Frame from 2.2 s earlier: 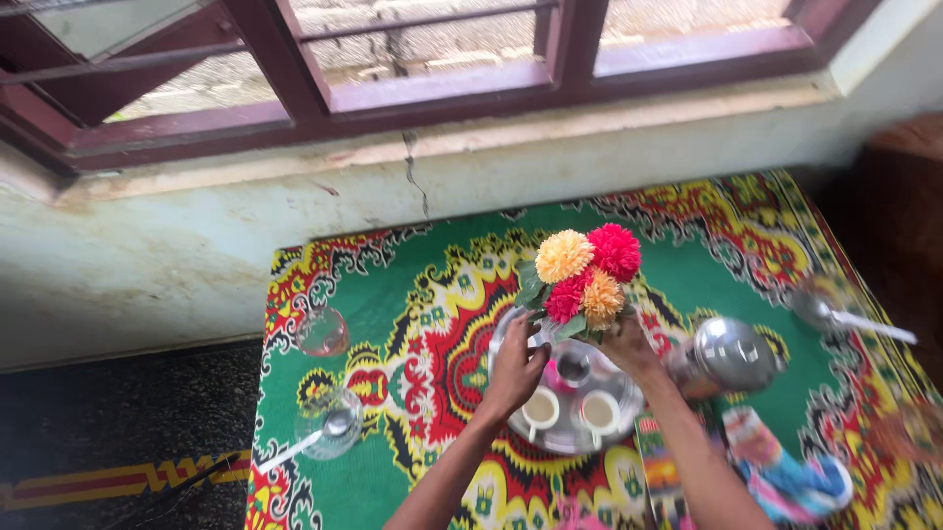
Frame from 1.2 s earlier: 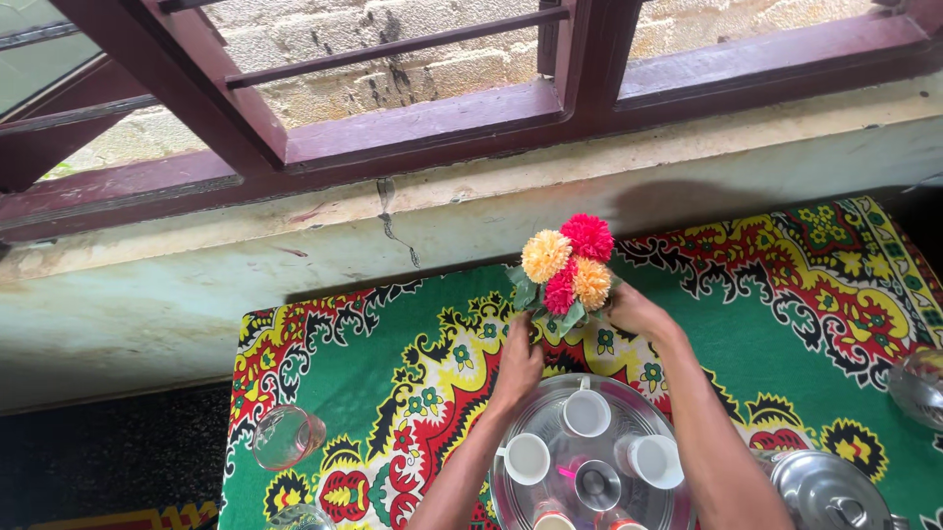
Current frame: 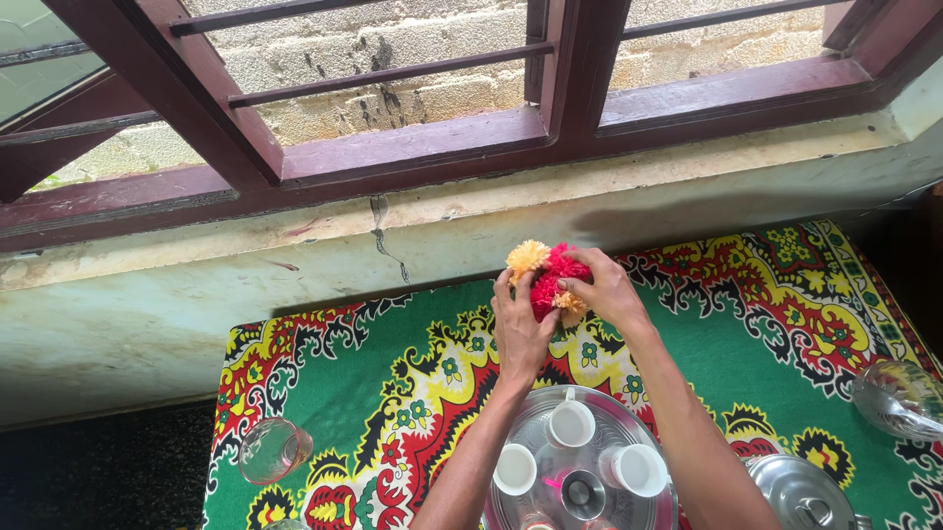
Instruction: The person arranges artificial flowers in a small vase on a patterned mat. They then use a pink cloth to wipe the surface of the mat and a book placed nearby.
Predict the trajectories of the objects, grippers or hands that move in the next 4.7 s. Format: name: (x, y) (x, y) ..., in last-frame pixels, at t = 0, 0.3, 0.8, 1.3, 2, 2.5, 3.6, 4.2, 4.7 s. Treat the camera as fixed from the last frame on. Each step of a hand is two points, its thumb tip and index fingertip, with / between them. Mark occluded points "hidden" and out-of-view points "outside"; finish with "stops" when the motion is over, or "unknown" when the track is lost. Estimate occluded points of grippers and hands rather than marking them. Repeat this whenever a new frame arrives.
left hand: (557, 314)/(530, 269) (557, 314)/(530, 266) (568, 315)/(548, 268) (580, 320)/(544, 291) (556, 282)/(534, 270) (526, 283)/(516, 292) (546, 316)/(522, 287) (539, 329)/(539, 315) (529, 289)/(523, 276)
right hand: (559, 283)/(565, 251) (578, 286)/(563, 275) (586, 279)/(575, 256) (581, 270)/(559, 257) (585, 273)/(578, 261) (598, 283)/(594, 271) (578, 322)/(570, 282) (574, 292)/(579, 286) (597, 316)/(605, 317)

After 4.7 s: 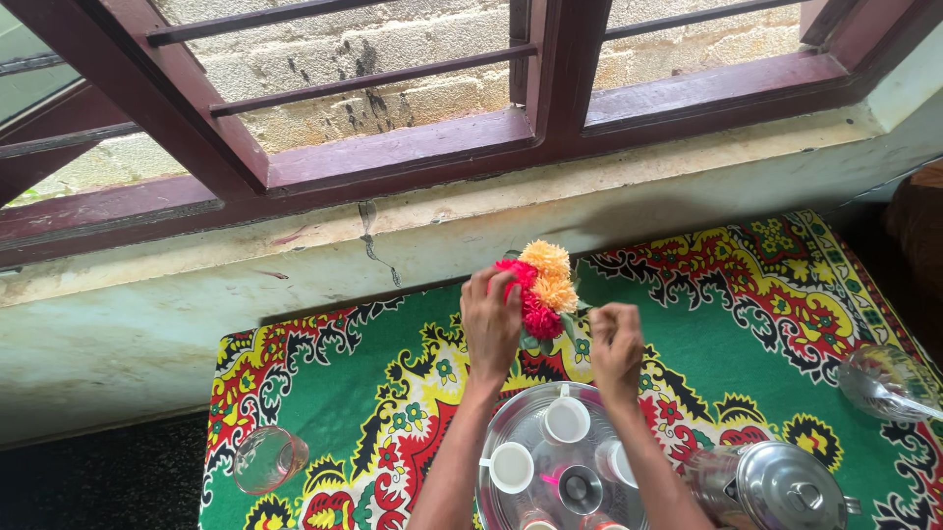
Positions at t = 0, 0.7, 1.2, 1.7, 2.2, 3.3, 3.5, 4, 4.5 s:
left hand: (521, 288)/(515, 275) (548, 297)/(544, 274) (539, 288)/(539, 267) (534, 285)/(536, 264) (550, 281)/(536, 268) (549, 293)/(549, 276) (551, 291)/(548, 273) (544, 297)/(537, 281) (538, 288)/(523, 282)
right hand: (589, 313)/(598, 313) (562, 318)/(564, 308) (539, 332)/(555, 317) (557, 321)/(561, 312) (533, 318)/(562, 306) (583, 305)/(582, 303) (582, 300)/(589, 293) (541, 326)/(576, 288) (554, 324)/(563, 297)

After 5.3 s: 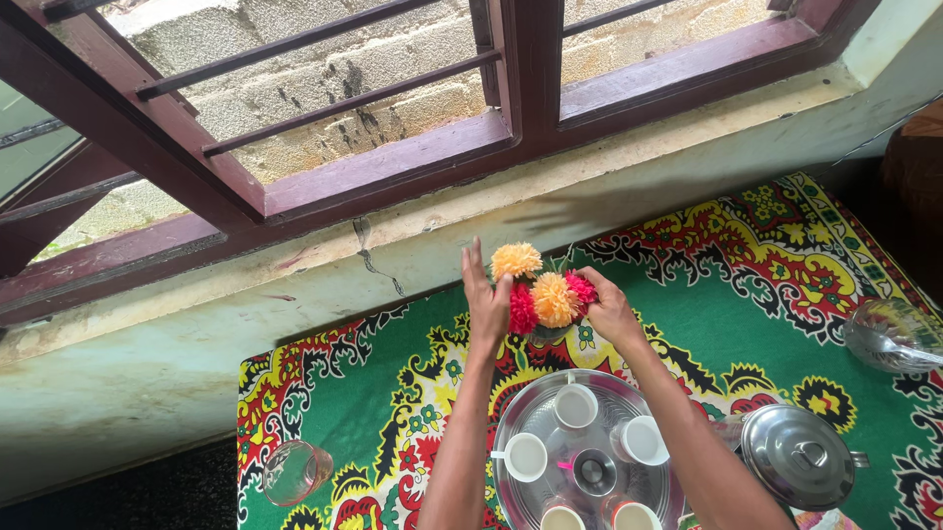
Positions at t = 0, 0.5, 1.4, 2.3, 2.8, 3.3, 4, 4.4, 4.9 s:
left hand: (508, 278)/(478, 240) (546, 309)/(528, 288) (522, 309)/(521, 287) (567, 310)/(521, 269) (551, 301)/(514, 262) (546, 314)/(523, 270) (553, 313)/(533, 290) (560, 308)/(530, 278) (554, 310)/(535, 288)
right hand: (589, 299)/(575, 277) (580, 290)/(578, 271) (585, 319)/(571, 302) (572, 317)/(572, 272) (542, 300)/(532, 281) (568, 283)/(555, 274) (580, 286)/(572, 288) (549, 301)/(563, 275) (593, 271)/(594, 267)

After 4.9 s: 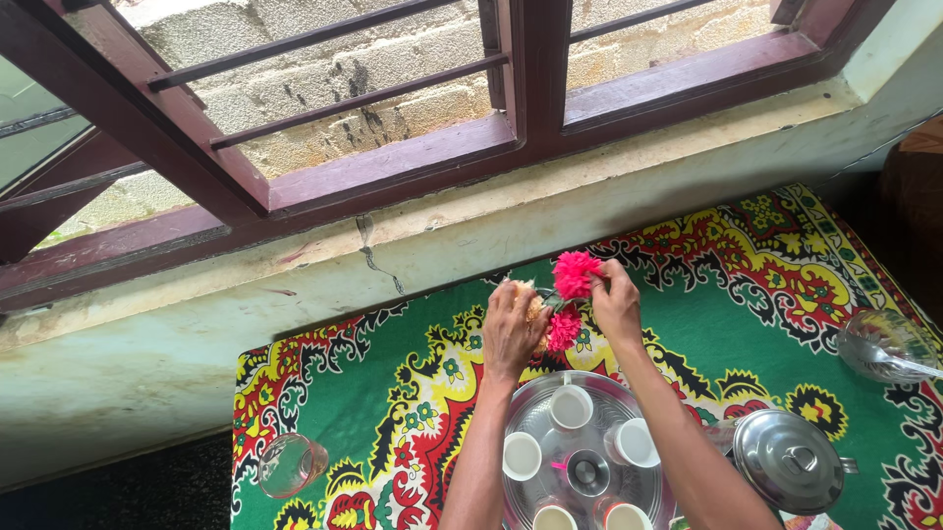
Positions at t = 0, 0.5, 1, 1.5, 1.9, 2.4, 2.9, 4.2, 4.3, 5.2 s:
bunch of red and yellow artificial flowers: (557, 299) (549, 303) (545, 296) (553, 307) (548, 302) (543, 310) (588, 453) outside outside outside
small glass vase: hidden hidden hidden hidden (542, 349) (539, 365) (561, 528) outside outside outside
yellow artificial flower with leaves: hidden hidden (522, 282) (530, 291) (523, 286) (514, 292) (550, 403) (599, 482) (600, 480) outside
left hand: (550, 311)/(533, 288) (547, 304)/(522, 264) (458, 315)/(458, 291) (520, 297)/(519, 280) (512, 359)/(492, 325) (555, 376)/(512, 337) outside/(526, 484) outside outside outside
right hand: (590, 275)/(591, 271) (569, 287)/(571, 266) (622, 271)/(616, 252) (565, 346)/(572, 332) (573, 353)/(595, 311) (566, 362)/(574, 320) outside/(644, 475) outside outside outside

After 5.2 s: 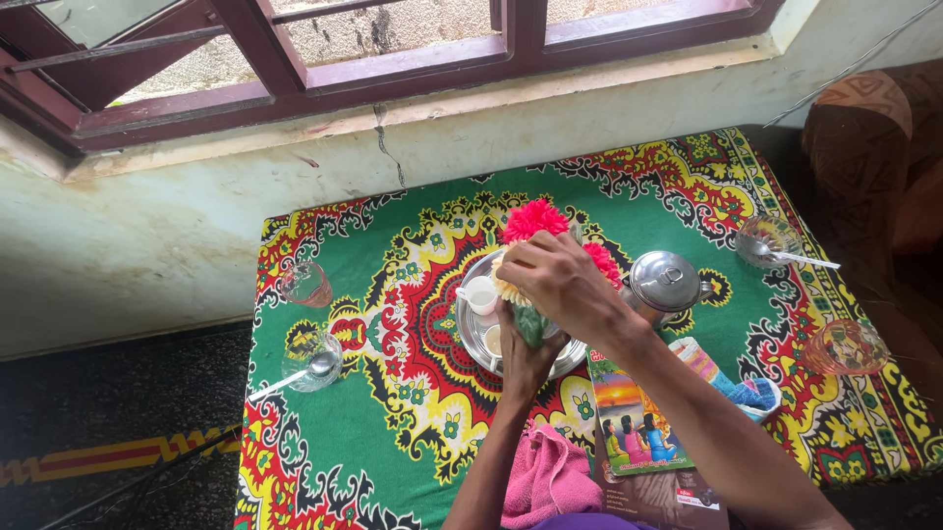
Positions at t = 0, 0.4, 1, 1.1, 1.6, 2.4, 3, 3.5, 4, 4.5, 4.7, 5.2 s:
bunch of red and yellow artificial flowers: (553, 253) (548, 266) (547, 272) (547, 276) (562, 290) (570, 287) (573, 282) (565, 294) (551, 302) (534, 287) (540, 285) (509, 338)
yellow artificial flower with leaves: (511, 278) (582, 197) (762, 192) (723, 199) (592, 247) (541, 243) (555, 210) (524, 250) (537, 280) (499, 264) (508, 258) (479, 328)
left hand: (574, 328)/(518, 287) (576, 325)/(507, 281) (571, 329)/(508, 279) (572, 329)/(509, 281) (573, 344)/(545, 294) (589, 343)/(574, 322) (578, 334)/(557, 293) (579, 341)/(566, 303) (566, 328)/(528, 283) (557, 320)/(542, 287) (554, 326)/(531, 291) (527, 382)/(491, 335)
right hand: (510, 286)/(501, 275) (596, 203)/(597, 187) (778, 191)/(789, 183) (743, 200)/(750, 193) (605, 248)/(592, 235) (632, 273)/(632, 254) (613, 258)/(607, 240) (531, 249)/(518, 210) (550, 273)/(538, 266) (547, 296)/(534, 266) (523, 332)/(523, 267) (496, 378)/(469, 352)

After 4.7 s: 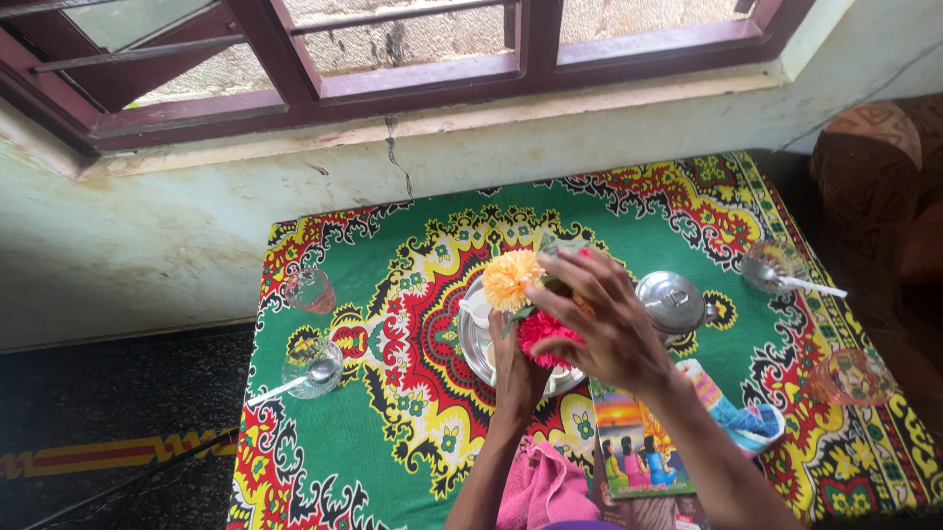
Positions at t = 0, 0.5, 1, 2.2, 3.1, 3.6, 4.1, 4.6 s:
bunch of red and yellow artificial flowers: (542, 305) (511, 357) (460, 426) (456, 415) (451, 413) (446, 418) (436, 420) (445, 419)
yellow artificial flower with leaves: (513, 280) (481, 347) (426, 417) (432, 392) (439, 385) (427, 396) stops
left hand: (556, 345)/(533, 310) (528, 401)/(493, 353) (470, 459)/(448, 425) (467, 430)/(432, 399) (414, 436)/(400, 405) (434, 434)/(431, 420) (418, 438)/(410, 415) (436, 406)/(442, 389)
right hand: (526, 353)/(527, 289) (497, 397)/(471, 371) (446, 445)/(418, 431) (480, 399)/(476, 393) (465, 404)/(453, 383) (458, 415)/(441, 398) (461, 441)/(440, 414) (467, 424)/(462, 386)

